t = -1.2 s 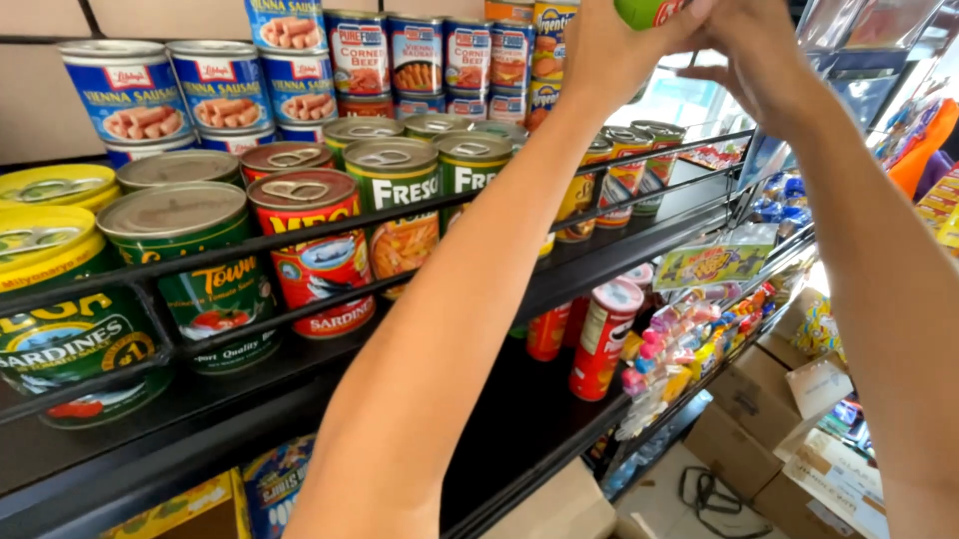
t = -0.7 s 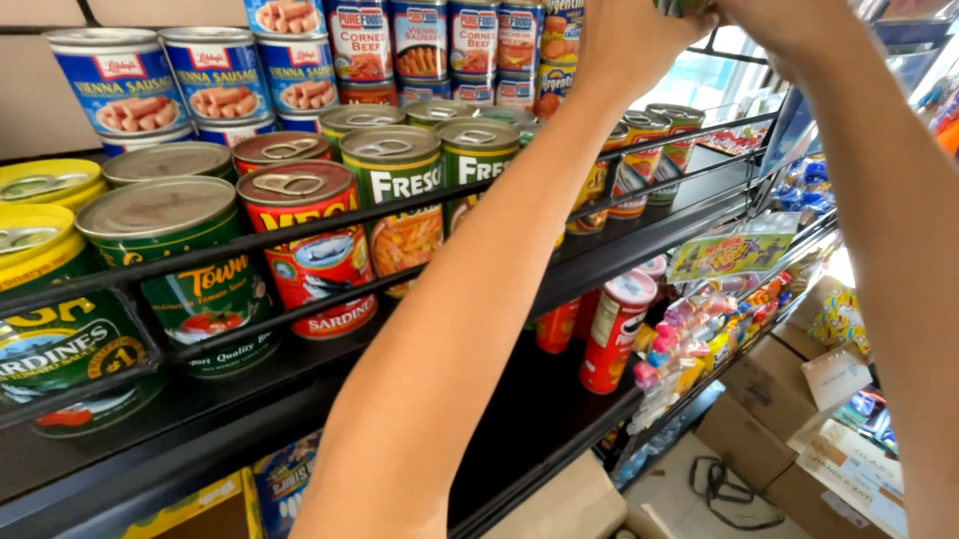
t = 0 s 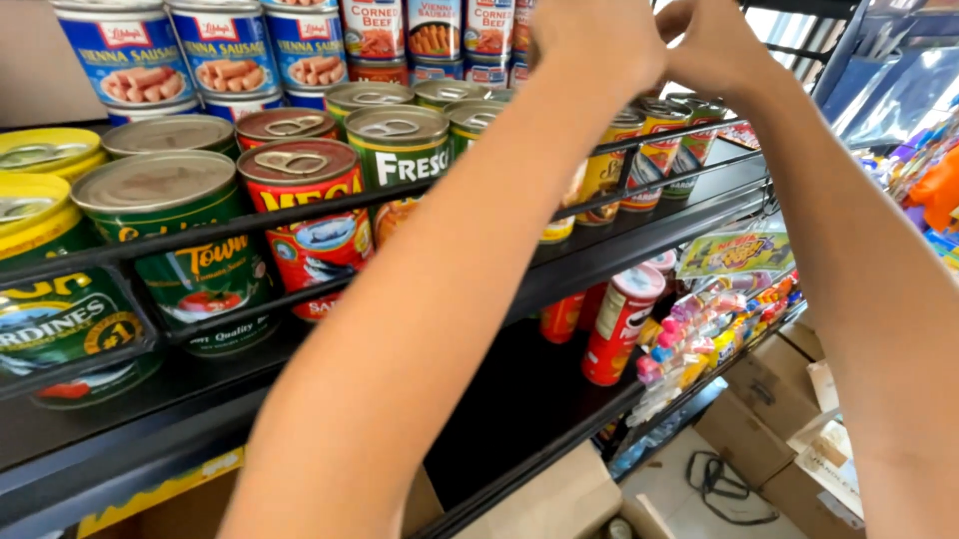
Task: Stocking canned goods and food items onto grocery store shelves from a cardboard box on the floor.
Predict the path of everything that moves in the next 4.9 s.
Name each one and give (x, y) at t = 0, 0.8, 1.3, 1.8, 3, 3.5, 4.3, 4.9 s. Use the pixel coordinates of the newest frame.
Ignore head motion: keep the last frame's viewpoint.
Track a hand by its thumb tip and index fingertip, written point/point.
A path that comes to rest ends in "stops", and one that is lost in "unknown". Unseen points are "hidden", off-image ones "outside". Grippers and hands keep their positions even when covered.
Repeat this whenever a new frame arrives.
left hand: (637, 52)/(616, 25) (532, 88)/(526, 75) unknown
right hand: (637, 71)/(637, 41) (560, 89)/(556, 83) unknown

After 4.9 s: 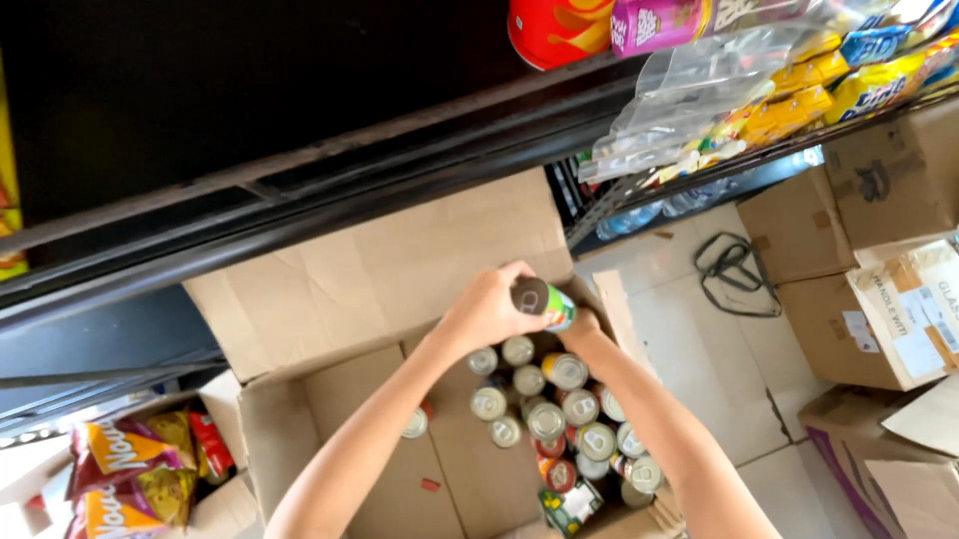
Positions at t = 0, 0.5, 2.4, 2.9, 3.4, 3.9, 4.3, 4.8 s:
green 555 sardine can: (542, 304) (503, 383) hidden hidden hidden hidden hidden hidden
left hand: (545, 320)/(534, 284) (479, 280)/(576, 347) unknown
right hand: (557, 329)/(555, 323) (669, 375)/(661, 293) unknown

